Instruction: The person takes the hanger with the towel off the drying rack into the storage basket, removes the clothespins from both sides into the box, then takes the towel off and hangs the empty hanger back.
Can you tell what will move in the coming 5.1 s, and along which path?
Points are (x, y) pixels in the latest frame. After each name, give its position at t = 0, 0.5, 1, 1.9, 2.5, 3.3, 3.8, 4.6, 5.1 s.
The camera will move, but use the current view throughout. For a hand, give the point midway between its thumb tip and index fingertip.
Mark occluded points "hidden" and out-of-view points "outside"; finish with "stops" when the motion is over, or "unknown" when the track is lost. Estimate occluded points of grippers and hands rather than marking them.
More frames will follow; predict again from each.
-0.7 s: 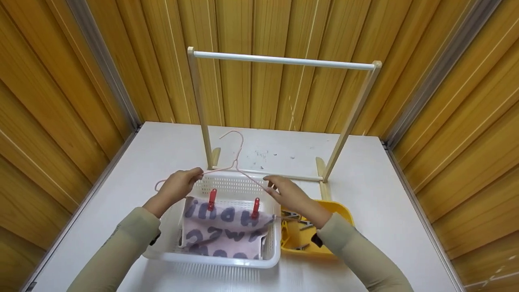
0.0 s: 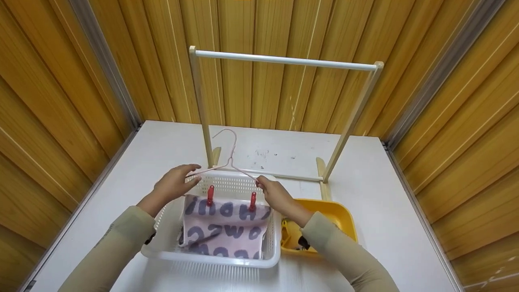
red clothespin: (211, 195) (210, 194) (209, 194) (209, 194) (209, 194) (208, 193) (208, 191) (207, 186) (208, 175)
left hand: (205, 176) (209, 184) (211, 184) (216, 190) (216, 190) (216, 189) (214, 186) (213, 180) (212, 170)

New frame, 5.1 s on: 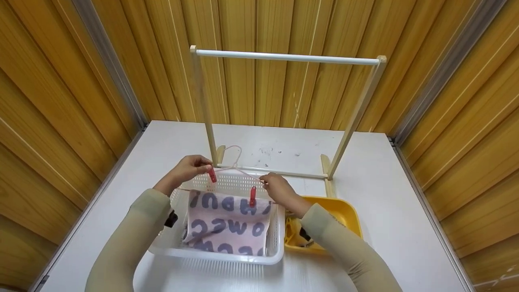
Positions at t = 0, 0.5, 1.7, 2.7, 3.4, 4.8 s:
red clothespin: (212, 174) (213, 168) (247, 165) (255, 168) (295, 182) (310, 210)
left hand: (216, 169) (216, 164) (246, 167) (246, 168) (239, 173) (241, 179)
right hand: (266, 186) (264, 177) (250, 169) (258, 172) (298, 186) (317, 215)

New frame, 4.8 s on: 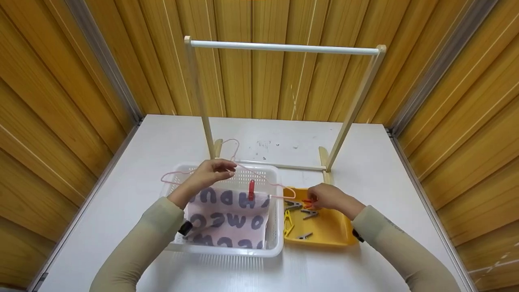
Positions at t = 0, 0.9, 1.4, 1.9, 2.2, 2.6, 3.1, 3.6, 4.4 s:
left hand: (239, 173) (240, 175) (241, 174) (243, 176) (246, 176) (250, 177) (256, 184) stops
right hand: (316, 207) (313, 211) (313, 212) (310, 202) (301, 189) (290, 184) (281, 184) stops

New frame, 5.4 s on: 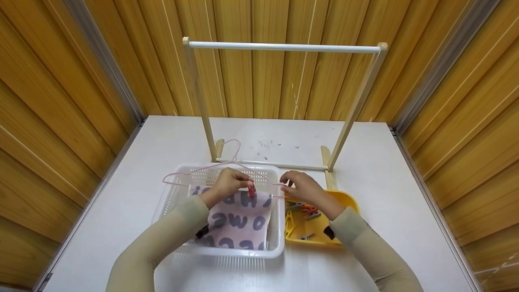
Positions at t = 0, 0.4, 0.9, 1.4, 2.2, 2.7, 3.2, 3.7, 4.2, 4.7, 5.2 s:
red clothespin: (251, 190) (253, 183) (252, 170) (258, 162) (262, 158) (264, 158) (288, 167) (310, 180) (315, 192) (307, 204) (305, 204)
left hand: (256, 185) (256, 178) (254, 169) (260, 164) (264, 160) (264, 158) (255, 164) (246, 170) (244, 176) stops
right hand: (285, 189) (286, 189) (289, 173) (276, 166) (266, 162) (267, 163) (290, 172) (313, 185) (318, 196) (313, 208) (311, 210)

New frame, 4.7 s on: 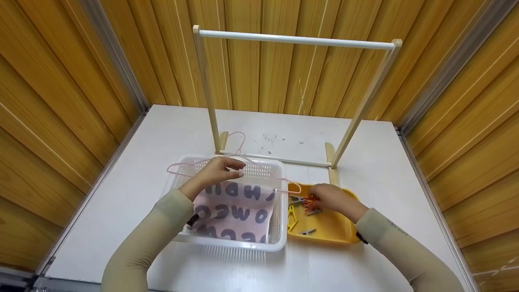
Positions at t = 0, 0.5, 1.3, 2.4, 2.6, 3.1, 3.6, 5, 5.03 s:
pink wire hanger: (238, 154) (238, 154) (238, 154) (238, 154) (238, 154) (236, 135) (242, 128) (249, 133) (250, 133)
pink towel with gray letters: (233, 212) (233, 212) (233, 212) (233, 212) (233, 212) (234, 210) (237, 199) (233, 171) (232, 168)
left hand: (249, 173) (250, 173) (245, 170) (238, 172) (237, 174) (243, 182) (242, 173) (222, 136) (220, 134)
right hand: (315, 204) (313, 205) (317, 192) (265, 172) (263, 172) (267, 157) (274, 150) (277, 161) (278, 161)

